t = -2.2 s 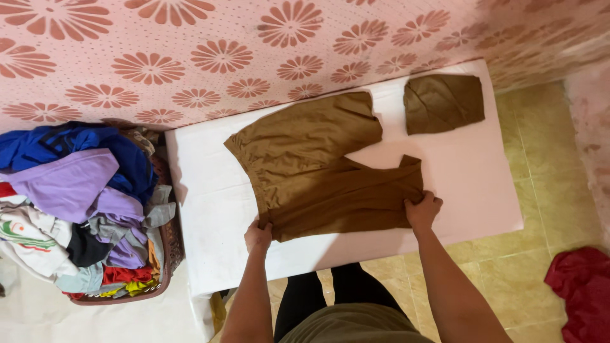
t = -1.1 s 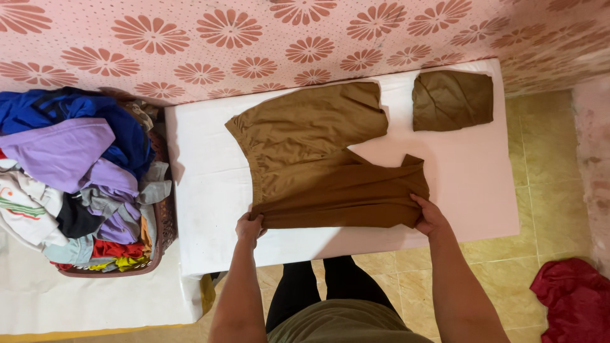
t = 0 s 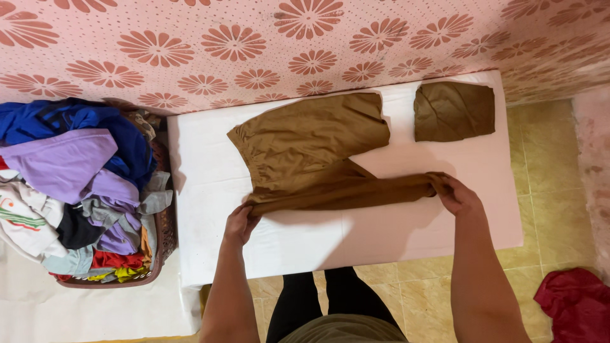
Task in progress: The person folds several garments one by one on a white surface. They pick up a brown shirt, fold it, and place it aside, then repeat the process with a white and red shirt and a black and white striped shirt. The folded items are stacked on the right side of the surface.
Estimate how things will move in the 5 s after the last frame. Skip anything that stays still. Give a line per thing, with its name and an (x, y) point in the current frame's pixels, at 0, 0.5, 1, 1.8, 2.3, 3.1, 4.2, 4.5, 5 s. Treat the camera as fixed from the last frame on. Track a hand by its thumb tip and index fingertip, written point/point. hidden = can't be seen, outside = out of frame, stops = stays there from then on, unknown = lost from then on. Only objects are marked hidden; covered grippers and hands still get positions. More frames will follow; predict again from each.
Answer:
brown shorts: (322, 157) (321, 152) (324, 145) (314, 132) (320, 127) (327, 134) (347, 151) (341, 160) (329, 167)
left hand: (249, 206)/(253, 200) (247, 193)/(251, 189) (246, 170)/(240, 173) (243, 103)/(238, 95) (235, 106)/(237, 103) (238, 121)/(238, 119) (244, 179)/(243, 172) (254, 193)/(249, 185) (238, 192)/(222, 190)
right hand: (443, 174)/(437, 170) (445, 163)/(441, 158) (425, 124)/(423, 121) (371, 78)/(375, 76) (378, 68)/(379, 67) (376, 92)/(382, 88) (457, 152)/(460, 152) (432, 154)/(438, 152) (299, 138)/(299, 135)

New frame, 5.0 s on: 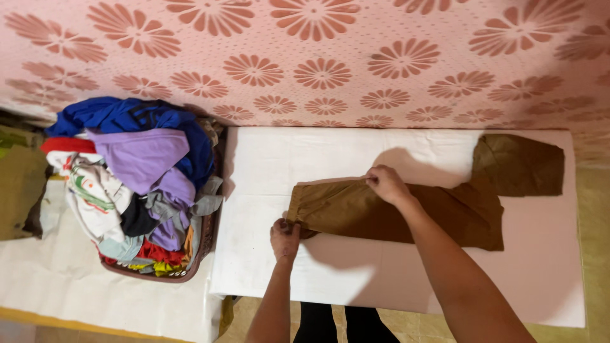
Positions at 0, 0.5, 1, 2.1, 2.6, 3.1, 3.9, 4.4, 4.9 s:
brown shorts: (393, 213) (395, 215) (390, 215) (388, 211) (385, 206) (397, 208) (354, 200) (380, 200) (379, 203)
left hand: (298, 224)/(282, 219) (302, 238)/(300, 242) (291, 233)/(290, 231) (361, 235)/(366, 227) (380, 242)/(379, 227) (343, 222)/(332, 215) (319, 214)/(315, 210) (400, 240)/(401, 231) (404, 244)/(398, 245)
right hand: (368, 180)/(368, 177) (299, 202)/(297, 189) (288, 204)/(284, 193) (375, 194)/(368, 180) (395, 181)/(387, 168) (341, 186)/(337, 171) (329, 170)/(324, 164) (421, 189)/(415, 184) (413, 188)/(411, 167)

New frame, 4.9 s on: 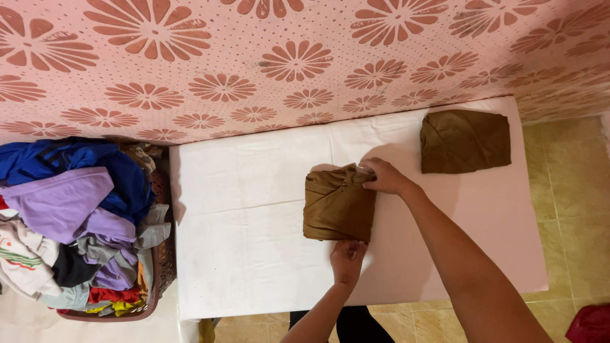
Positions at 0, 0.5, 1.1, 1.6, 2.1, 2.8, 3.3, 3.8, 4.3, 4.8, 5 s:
brown shorts: (338, 204) (340, 209) (351, 199) (411, 159) (460, 127) (463, 123) (457, 125) stops
lavender garment: (67, 205) (67, 205) (67, 205) (67, 205) (67, 205) (67, 205) (67, 205) (67, 205) (67, 205) (98, 204) (94, 208)
left hand: (364, 245)/(359, 246) (344, 230)/(340, 227) (342, 212)/(338, 204) (412, 159)/(410, 146) (475, 114)/(470, 100) (460, 140)/(452, 130) (387, 176)/(385, 168) (235, 186)/(231, 178) (93, 243)/(78, 233) (83, 256)/(50, 242) (83, 249)/(59, 238)
right hand: (365, 187)/(361, 165) (354, 193)/(354, 180) (380, 191)/(376, 184) (468, 165)/(464, 148) (530, 130)/(533, 115) (522, 135)/(544, 122) (432, 159)/(434, 151) (257, 184)/(248, 162) (136, 231)/(122, 220) (120, 247)/(83, 234) (120, 225)/(97, 222)

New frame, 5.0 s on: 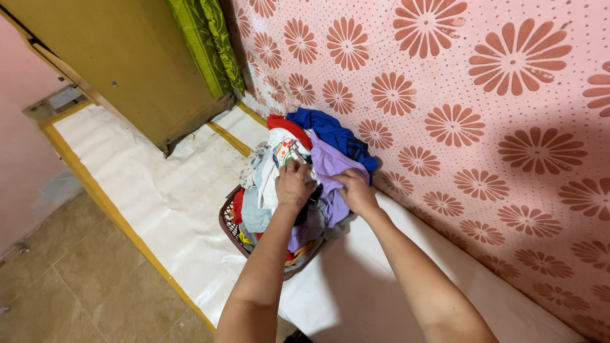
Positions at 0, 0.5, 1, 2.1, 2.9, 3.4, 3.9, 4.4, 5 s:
white and red shirt: (286, 152) (282, 148) (283, 145) (316, 176) (312, 170) (310, 181) (324, 179) (349, 194) (395, 223)
lavender garment: (334, 170) (347, 178) (355, 164) stops
left hand: (313, 184)/(310, 168) (293, 160)/(293, 158) (272, 166)/(277, 158) (292, 159)/(296, 165) (312, 192)/(319, 186) (286, 153)/(294, 148) (293, 161)/(316, 157) (325, 168)/(337, 161) (372, 200)/(364, 179)
right hand: (340, 191)/(333, 178) (371, 177)/(369, 175) (319, 186)/(317, 169) (331, 187)/(325, 180) (328, 172)/(324, 165) (327, 206)/(322, 188) (345, 180)/(338, 172) (379, 183)/(367, 179) (437, 208)/(436, 199)

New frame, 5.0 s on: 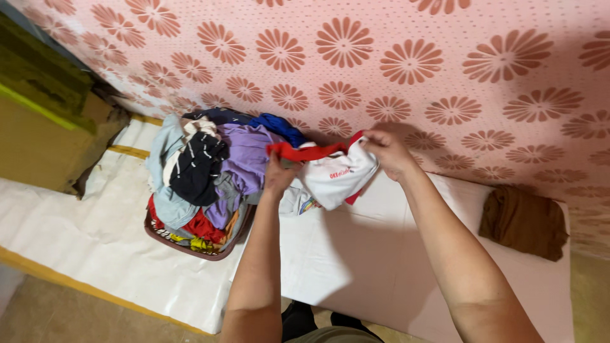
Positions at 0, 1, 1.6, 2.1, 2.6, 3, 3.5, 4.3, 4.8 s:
white and red shirt: (335, 173) (375, 183) (412, 191) (424, 194) (427, 186) (439, 174) (423, 204) (411, 248) (415, 248)
left hand: (303, 162)/(290, 144) (353, 126)/(354, 127) (349, 161)/(347, 151) (328, 150)/(332, 145) (326, 129)/(336, 132) (329, 121)/(331, 111) (308, 206)/(312, 198) (280, 276)/(286, 271) (291, 277)/(290, 267)
right hand: (362, 145)/(359, 136) (408, 208)/(407, 209) (496, 211)/(497, 209) (535, 216)/(533, 209) (546, 201)/(553, 190) (574, 180)/(585, 175) (518, 247)/(518, 243) (512, 333)/(501, 325) (511, 332)/(503, 324)

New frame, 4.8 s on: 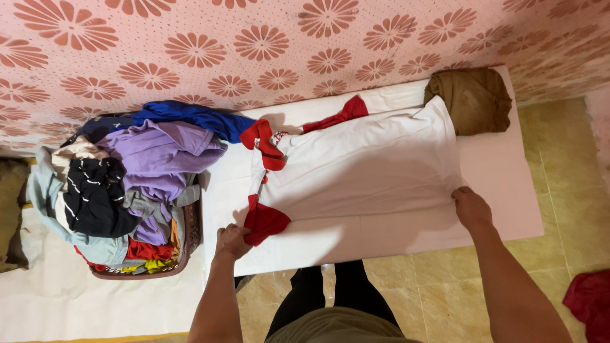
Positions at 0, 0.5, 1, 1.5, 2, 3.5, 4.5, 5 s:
white and red shirt: (357, 164) (358, 162) (358, 158) (358, 150) (356, 150) (360, 174) (357, 170) (355, 164)
left hand: (253, 242)/(250, 232) (255, 201)/(257, 196) (260, 185)/(247, 180) (250, 165)/(250, 158) (250, 171)/(253, 172) (263, 224)/(260, 219) (246, 200)/(247, 202) (251, 154)/(242, 148)
right hand: (460, 200)/(452, 196) (453, 184)/(456, 179) (447, 162)/(453, 161) (458, 153)/(458, 148) (451, 154)/(450, 158) (445, 189)/(459, 185) (318, 172)/(318, 169) (358, 130)/(358, 126)

